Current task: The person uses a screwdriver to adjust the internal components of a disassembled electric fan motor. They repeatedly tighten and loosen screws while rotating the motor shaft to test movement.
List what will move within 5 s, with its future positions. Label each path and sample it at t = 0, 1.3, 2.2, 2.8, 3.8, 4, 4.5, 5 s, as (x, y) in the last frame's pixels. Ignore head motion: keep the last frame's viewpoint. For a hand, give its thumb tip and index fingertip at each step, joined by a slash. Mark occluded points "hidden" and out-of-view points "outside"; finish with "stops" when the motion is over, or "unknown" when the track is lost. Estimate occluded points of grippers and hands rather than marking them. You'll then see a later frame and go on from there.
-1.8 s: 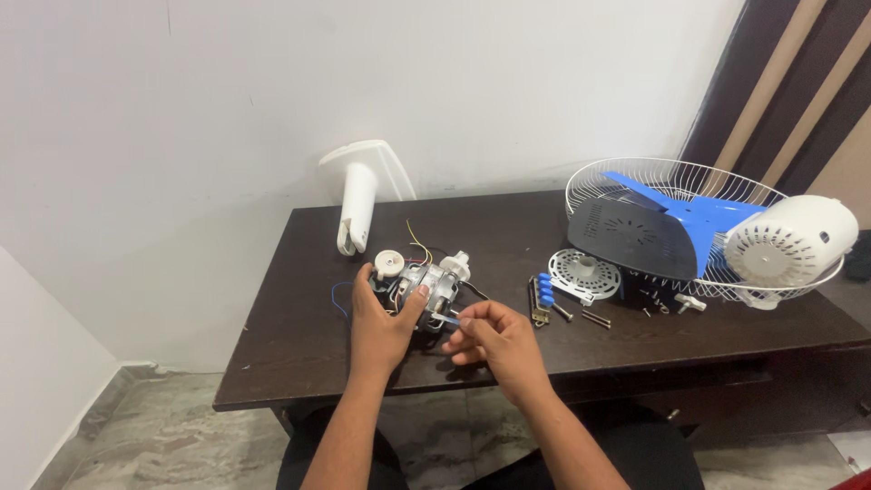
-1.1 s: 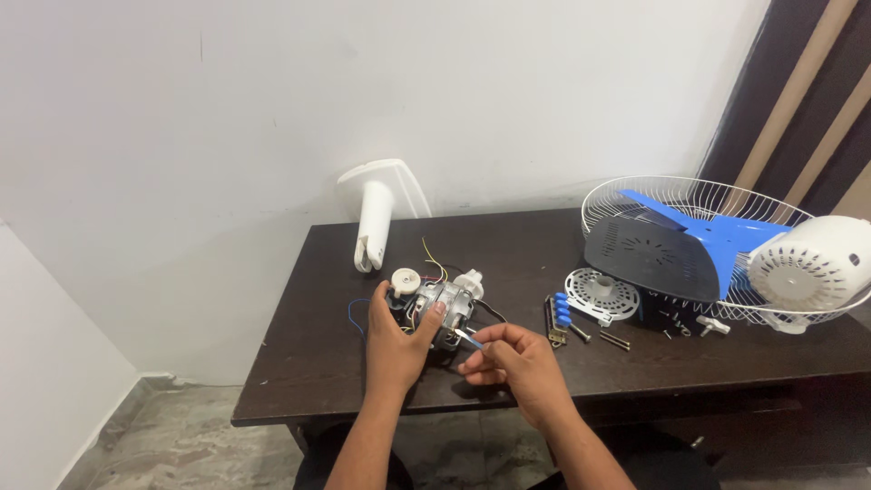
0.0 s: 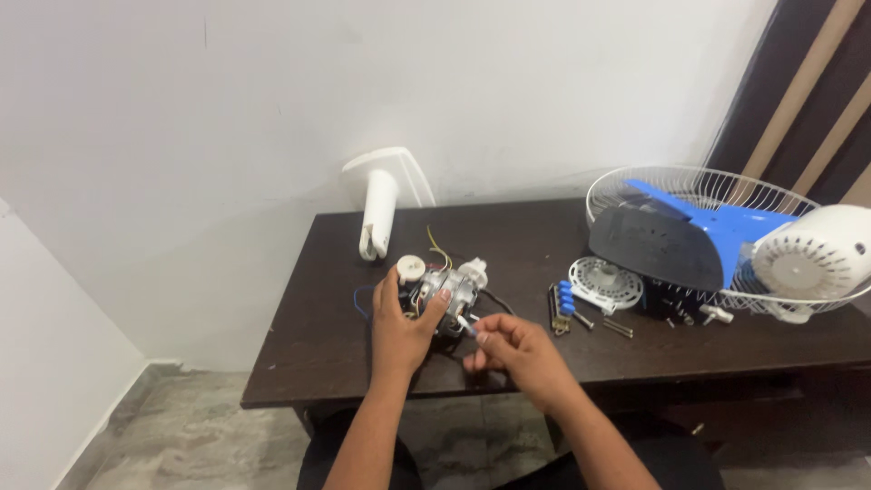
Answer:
small blue screwdriver: (471, 327) (467, 327) (466, 322) hidden hidden outside outside (441, 465)
right hand: (480, 337)/(472, 338) (478, 324)/(487, 326) (475, 322)/(475, 328) (467, 314)/(472, 310) (477, 358)/(468, 351) (427, 466)/(422, 456) outside (454, 471)/(440, 462)

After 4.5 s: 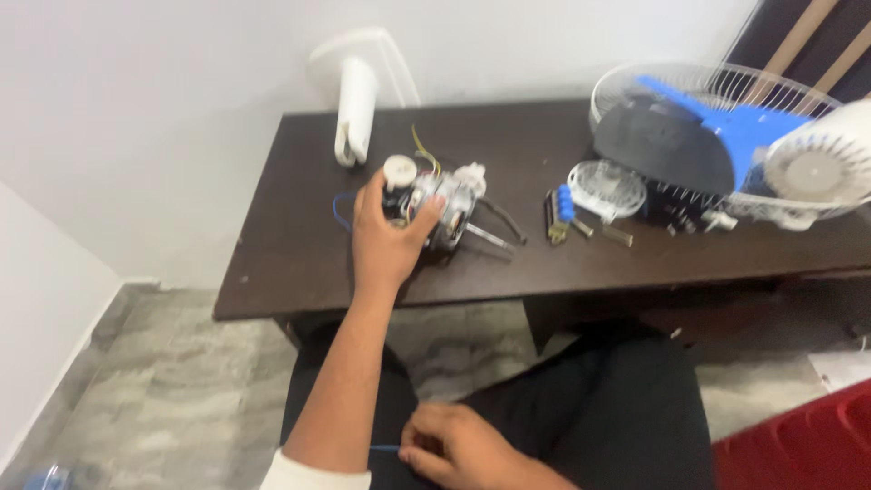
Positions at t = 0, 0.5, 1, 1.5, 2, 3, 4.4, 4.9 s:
small blue screwdriver: (386, 448) (436, 383) (455, 324) (481, 243) (478, 253) (478, 249) stops
right hand: (404, 460)/(410, 451) (449, 387)/(434, 379) (494, 319)/(483, 314) (484, 253)/(480, 258) (492, 255)/(483, 262) (491, 256)/(480, 263) (490, 253)/(490, 247) (488, 244)/(474, 261)

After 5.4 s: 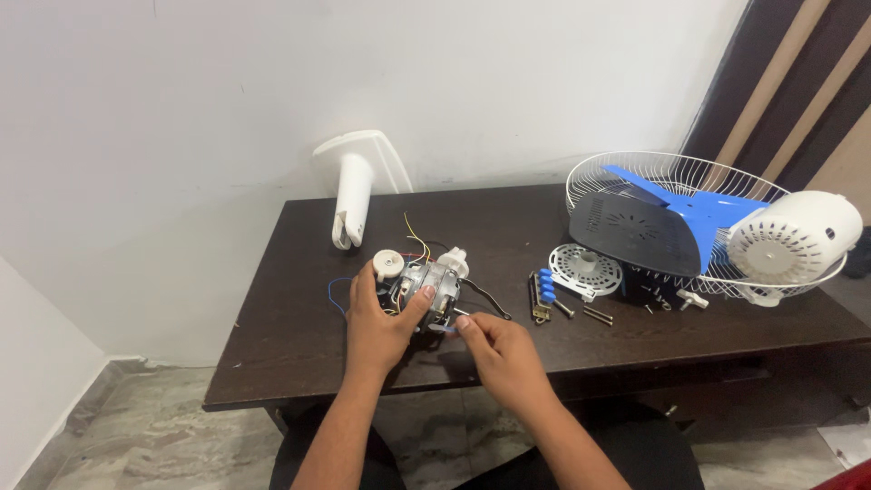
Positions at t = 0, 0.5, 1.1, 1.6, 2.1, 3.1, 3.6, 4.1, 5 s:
right hand: (462, 320)/(454, 335) (477, 323)/(468, 333) (477, 318)/(467, 328) (465, 329)/(464, 318) (468, 323)/(462, 337) (458, 329)/(457, 319) (456, 317)/(452, 314) (458, 314)/(449, 328) (452, 325)/(454, 319)

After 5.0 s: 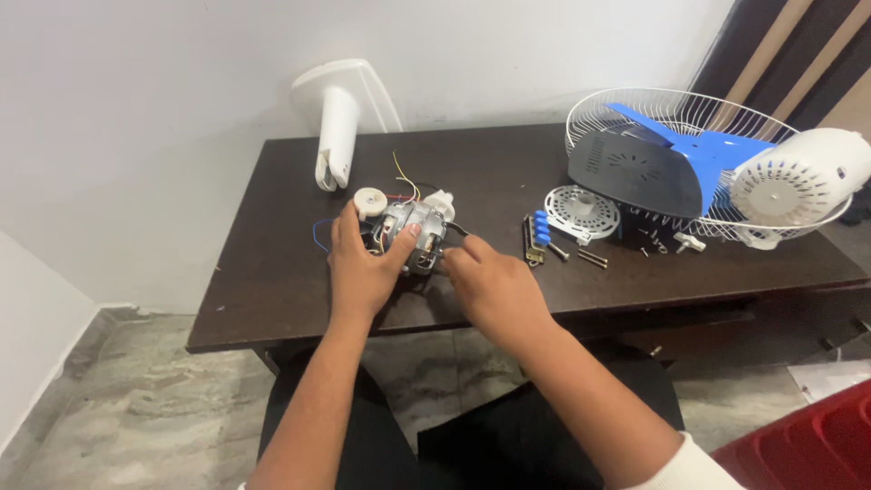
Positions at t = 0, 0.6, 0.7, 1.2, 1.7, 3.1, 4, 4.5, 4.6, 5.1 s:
right hand: (446, 268)/(449, 262) (452, 258)/(452, 265) (450, 270)/(453, 262) (447, 256)/(439, 268) (435, 260)/(434, 251) (438, 244)/(441, 246) (444, 253)/(449, 248) (439, 255)/(440, 242) (441, 258)/(440, 243) (444, 264)/(437, 242)

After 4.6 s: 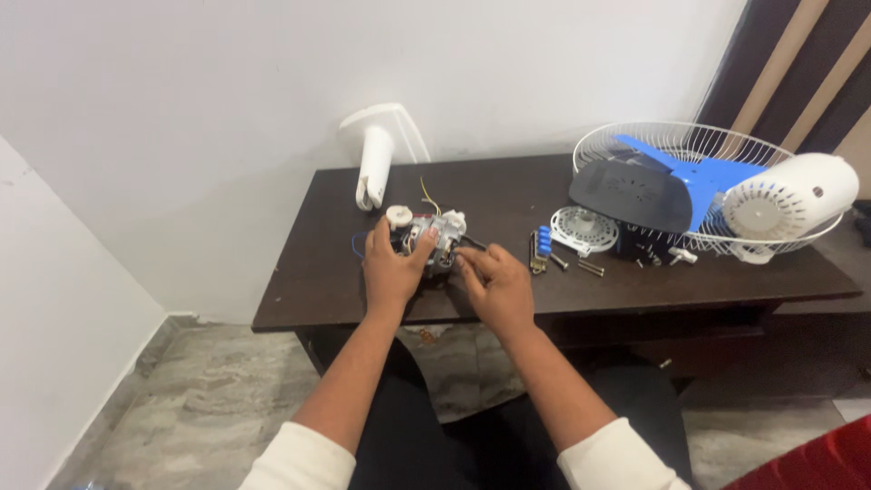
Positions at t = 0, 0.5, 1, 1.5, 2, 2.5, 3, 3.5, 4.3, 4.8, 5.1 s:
small blue screwdriver: hidden hidden hidden (458, 255) (458, 254) (459, 253) (474, 241) (478, 238) hidden hidden hidden
right hand: (460, 262)/(460, 249) (463, 268)/(457, 249) (461, 267)/(458, 254) (469, 258)/(471, 264) (467, 252)/(462, 266) (467, 252)/(460, 267) (483, 252)/(478, 250) (488, 238)/(490, 237) (448, 256)/(452, 260) (450, 255)/(457, 262) (453, 249)/(456, 259)

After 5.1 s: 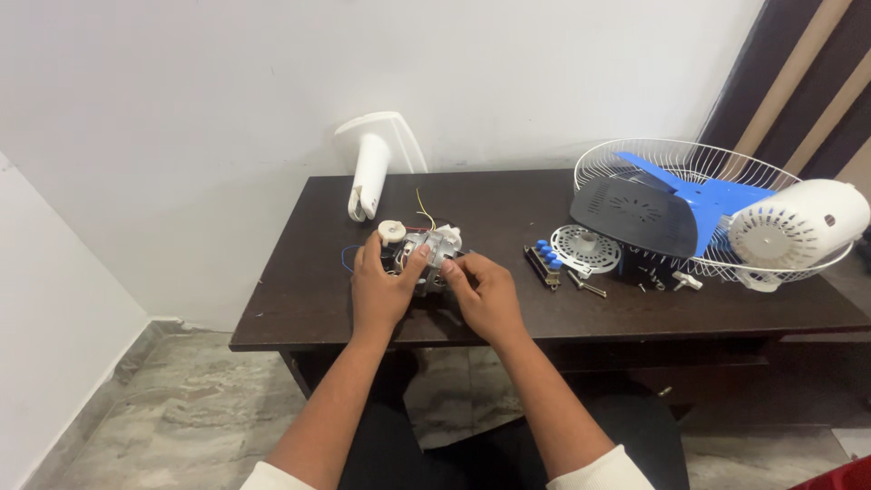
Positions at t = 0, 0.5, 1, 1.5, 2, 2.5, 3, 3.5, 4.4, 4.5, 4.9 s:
left hand: (426, 251)/(389, 233) (424, 250)/(387, 232) (425, 246)/(390, 228) (411, 243)/(388, 232) (381, 235)/(387, 229) (409, 242)/(389, 229) stops

